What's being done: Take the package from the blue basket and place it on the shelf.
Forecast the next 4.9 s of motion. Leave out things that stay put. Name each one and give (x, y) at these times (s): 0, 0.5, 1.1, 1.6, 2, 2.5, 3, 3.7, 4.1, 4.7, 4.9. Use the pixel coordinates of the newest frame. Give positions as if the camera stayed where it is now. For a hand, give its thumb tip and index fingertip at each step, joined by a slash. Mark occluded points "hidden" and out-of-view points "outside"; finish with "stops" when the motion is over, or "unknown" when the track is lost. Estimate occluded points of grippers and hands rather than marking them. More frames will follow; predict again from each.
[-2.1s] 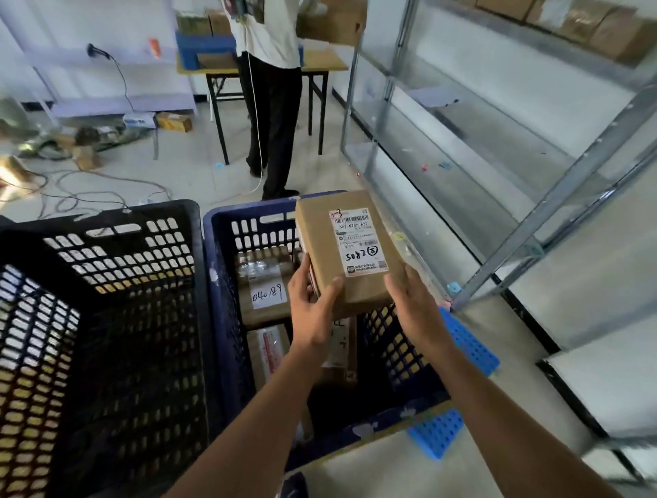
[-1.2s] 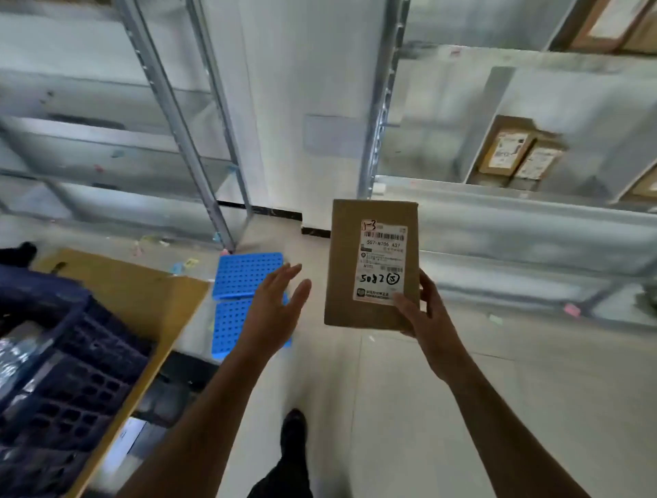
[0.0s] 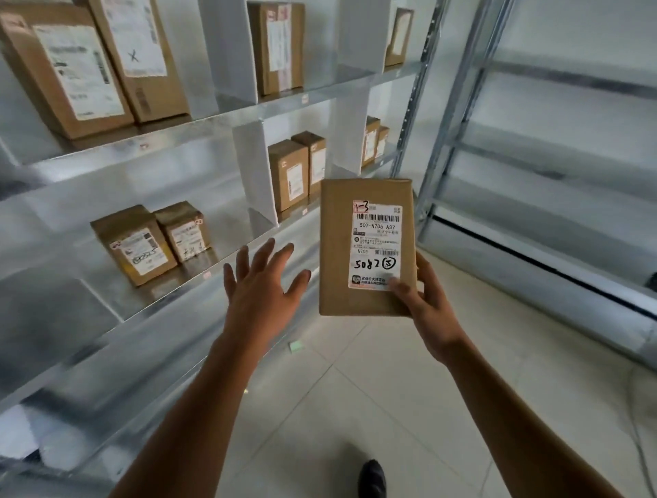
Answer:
cardboard box marked 5082: (368, 246) (451, 134) (389, 58) (359, 16) (341, 17) (328, 26) (328, 29) (355, 63) hidden hidden hidden
left hand: (305, 270)/(289, 243) (383, 158)/(368, 140) (342, 75)/(316, 53) (303, 45)/(270, 17) (283, 52)/(249, 43) (284, 57)/(258, 50) (291, 58)/(253, 50) (402, 193)/(376, 203) (473, 317)/(457, 358) outside outside
right hand: (389, 277)/(403, 246) (459, 166)/(465, 150) (400, 86)/(406, 71) (368, 42)/(370, 26) (348, 41)/(344, 21) (328, 70)/(329, 31) (329, 66)/(328, 34) (384, 182)/(360, 178) (433, 303)/(402, 310) (467, 497)/outside outside

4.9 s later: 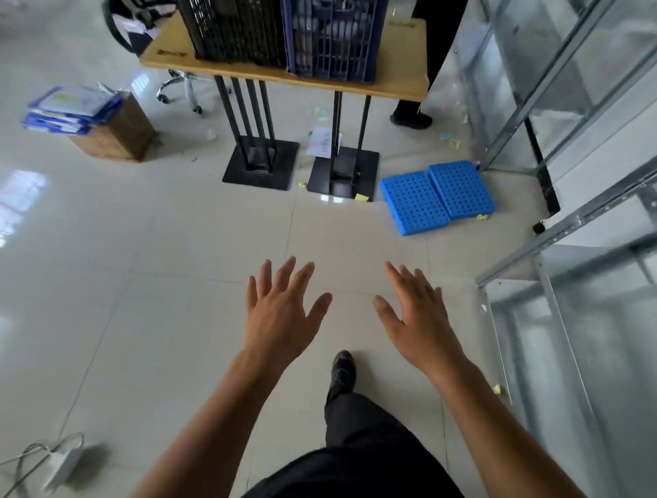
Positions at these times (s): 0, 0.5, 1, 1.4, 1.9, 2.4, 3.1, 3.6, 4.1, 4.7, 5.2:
cardboard box marked 040189: hidden outside outside outside outside outside outside outside outside outside (381, 10)
left hand: (327, 292)/(309, 258) (333, 154)/(314, 138) (323, 26)/(310, 15) outside outside outside outside outside outside outside (354, 30)/(371, 15)
right hand: (380, 295)/(389, 261) (381, 162)/(384, 149) (359, 31)/(366, 31) outside outside outside outside/(347, 5) outside outside outside (370, 32)/(410, 48)

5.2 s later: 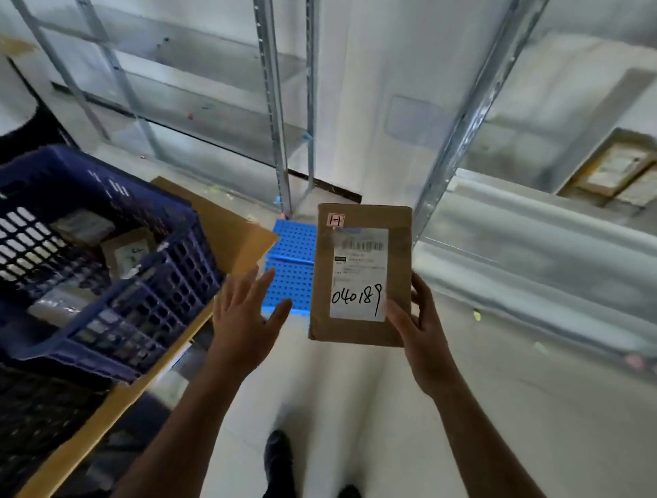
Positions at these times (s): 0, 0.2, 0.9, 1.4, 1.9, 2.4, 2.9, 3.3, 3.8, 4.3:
cardboard box marked 040189: (360, 274) (410, 292) (538, 219) outside outside outside outside outside outside hidden
left hand: (286, 298)/(270, 265) (335, 307)/(321, 270) (480, 224)/(468, 176) (648, 120)/(641, 57) (643, 29)/outside outside outside outside (585, 43)/(574, 10) (415, 194)/(386, 176)
right hand: (386, 304)/(404, 269) (435, 328)/(455, 293) (556, 265)/(594, 238) outside outside outside (612, 8)/outside (600, 14)/outside (613, 37)/(625, 16) (434, 193)/(423, 171)

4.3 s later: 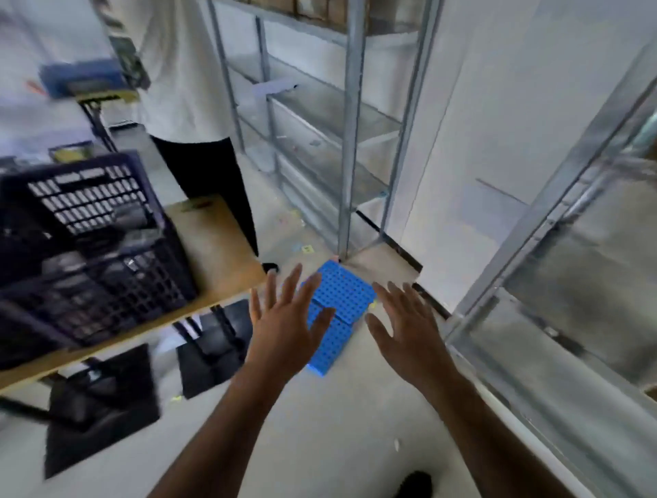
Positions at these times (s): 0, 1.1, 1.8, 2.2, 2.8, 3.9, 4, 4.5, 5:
cardboard box marked 77: hidden (75, 221) (134, 250) (148, 258) (115, 223) outside outside (64, 315) (136, 389)
left hand: (331, 307)/(316, 272) (64, 240)/(45, 224) (135, 251)/(117, 240) (147, 253)/(128, 255) (105, 215)/(74, 208) outside outside (38, 312)/(66, 279) (87, 358)/(126, 336)
right hand: (368, 314)/(375, 282) (115, 232)/(128, 209) (123, 214)/(136, 191) (125, 213)/(140, 194) (123, 210)/(139, 187) (10, 219)/(38, 199) (18, 227)/(36, 209) (77, 326)/(101, 306) (130, 399)/(173, 382)

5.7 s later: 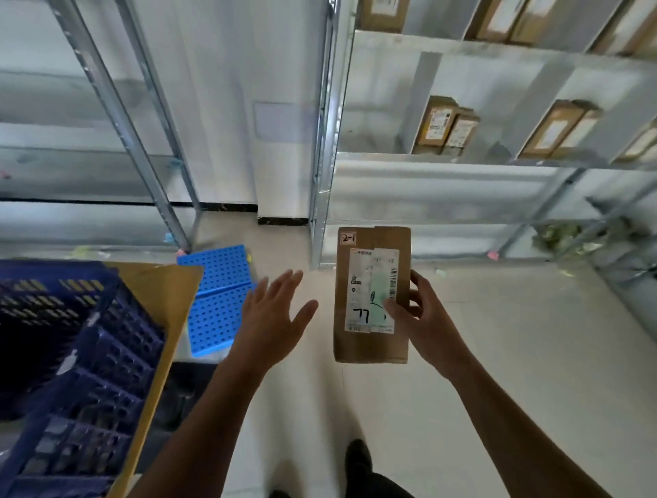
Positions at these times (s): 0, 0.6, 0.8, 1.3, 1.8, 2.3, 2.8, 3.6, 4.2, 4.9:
cardboard box marked 77: (372, 295) (453, 251) (457, 235) (413, 179) (396, 153) (378, 121) (369, 117) (359, 112) stops
left hand: (314, 301)/(299, 269) (401, 247)/(387, 223) (413, 231)/(399, 209) (380, 176)/(369, 162) (364, 155)/(354, 143) (363, 134)/(349, 118) (370, 132)/(357, 110) (360, 112)/(345, 107) (373, 122)/(356, 113) (378, 192)/(355, 185)
right hand: (384, 302)/(399, 270) (467, 255)/(476, 235) (471, 239)/(478, 219) (422, 180)/(428, 168) (402, 152)/(410, 146) (384, 125)/(390, 112) (373, 127)/(379, 113) (363, 129)/(370, 119) (387, 133)/(388, 126) (391, 177)/(379, 164)

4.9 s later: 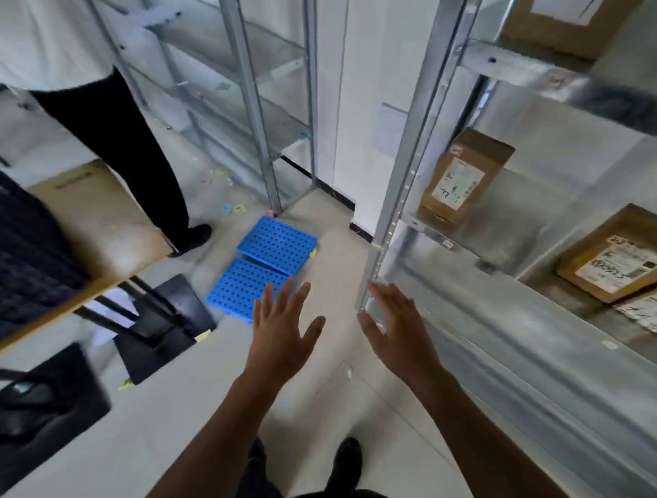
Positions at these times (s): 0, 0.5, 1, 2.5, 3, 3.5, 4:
left hand: (321, 316)/(305, 281) (40, 417)/(10, 386) outside outside outside outside outside
right hand: (361, 310)/(371, 277) (126, 392)/(136, 347) outside outside outside outside outside

